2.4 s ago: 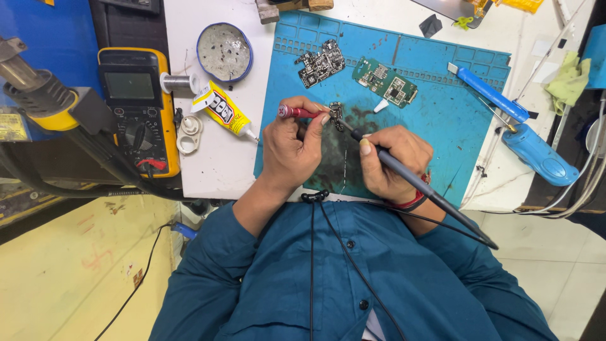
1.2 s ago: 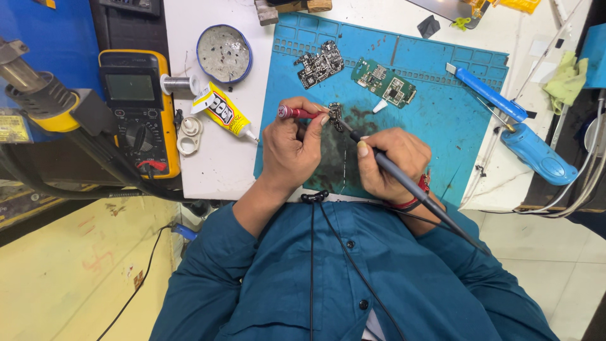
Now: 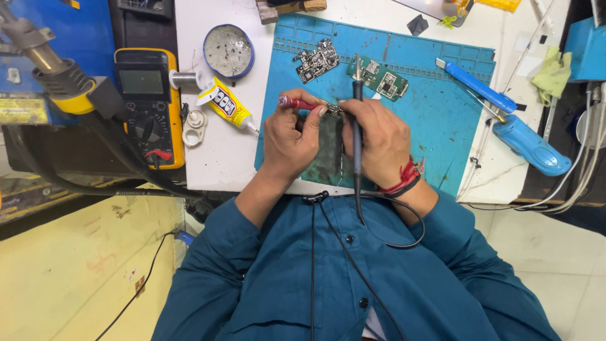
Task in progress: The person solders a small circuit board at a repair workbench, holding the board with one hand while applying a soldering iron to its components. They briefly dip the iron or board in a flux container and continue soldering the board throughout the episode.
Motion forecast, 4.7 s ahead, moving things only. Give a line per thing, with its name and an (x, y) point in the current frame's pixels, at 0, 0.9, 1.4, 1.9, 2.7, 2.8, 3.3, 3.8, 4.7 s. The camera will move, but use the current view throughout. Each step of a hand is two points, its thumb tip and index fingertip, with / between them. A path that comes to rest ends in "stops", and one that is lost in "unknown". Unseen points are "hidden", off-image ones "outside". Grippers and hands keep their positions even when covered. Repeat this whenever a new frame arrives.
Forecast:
grey soldering iron: (358, 133) (394, 157) stops
right hand: (345, 120)/(345, 103) (360, 132)/(367, 131) stops

